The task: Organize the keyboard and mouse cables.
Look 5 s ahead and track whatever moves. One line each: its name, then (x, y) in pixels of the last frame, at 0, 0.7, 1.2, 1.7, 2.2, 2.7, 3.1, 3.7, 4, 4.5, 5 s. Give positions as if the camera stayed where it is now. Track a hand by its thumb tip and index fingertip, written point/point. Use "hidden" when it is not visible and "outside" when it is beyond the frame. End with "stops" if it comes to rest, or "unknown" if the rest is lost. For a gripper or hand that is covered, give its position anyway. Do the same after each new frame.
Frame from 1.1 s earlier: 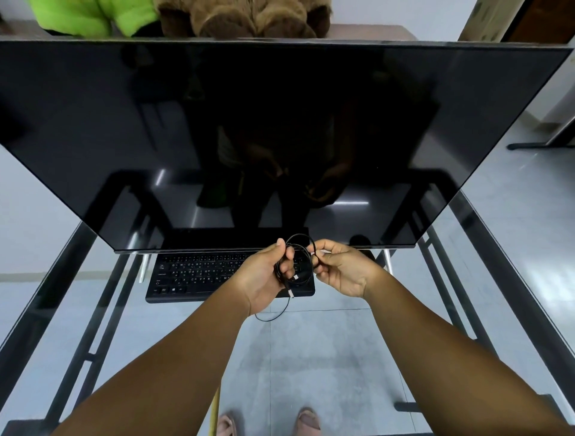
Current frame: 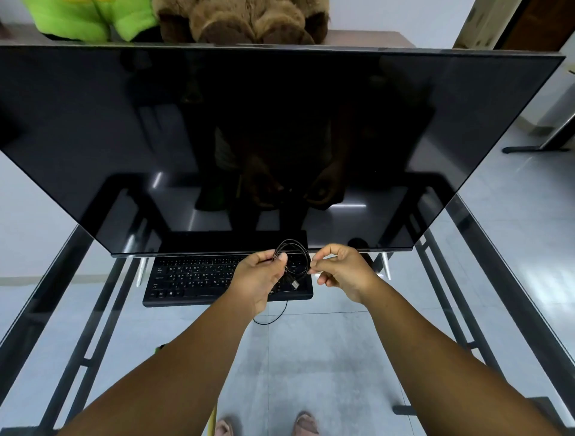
coiled black USB cable: (292, 259) (317, 276) (336, 274) (336, 272) (335, 272) (335, 272) (335, 272) (335, 272) (335, 272) hidden hidden
green cloth with black trim: hidden (167, 351) (167, 351) (167, 351) (167, 351) (167, 351) (178, 391) (178, 378) (173, 316) (26, 168) outside
small wooden-handled brush: (212, 421) (212, 421) (212, 421) (212, 421) (212, 421) (212, 421) (184, 410) (199, 381) (192, 333) (14, 175) outside
left hand: (283, 257)/(280, 255) (312, 272)/(306, 267) (328, 269)/(323, 265) (325, 270)/(320, 262) (314, 270)/(317, 262) (202, 315)/(195, 303) (179, 363)/(155, 347) (183, 349)/(171, 350) (176, 304)/(163, 301) outside outside
right hand: (312, 265)/(316, 261) (354, 285)/(353, 270) (360, 308)/(369, 280) (359, 308)/(370, 282) (357, 313)/(368, 285) (269, 344)/(270, 322) (207, 384)/(230, 386) (229, 352)/(235, 359) (226, 302)/(232, 305) (122, 155)/(135, 160) outside

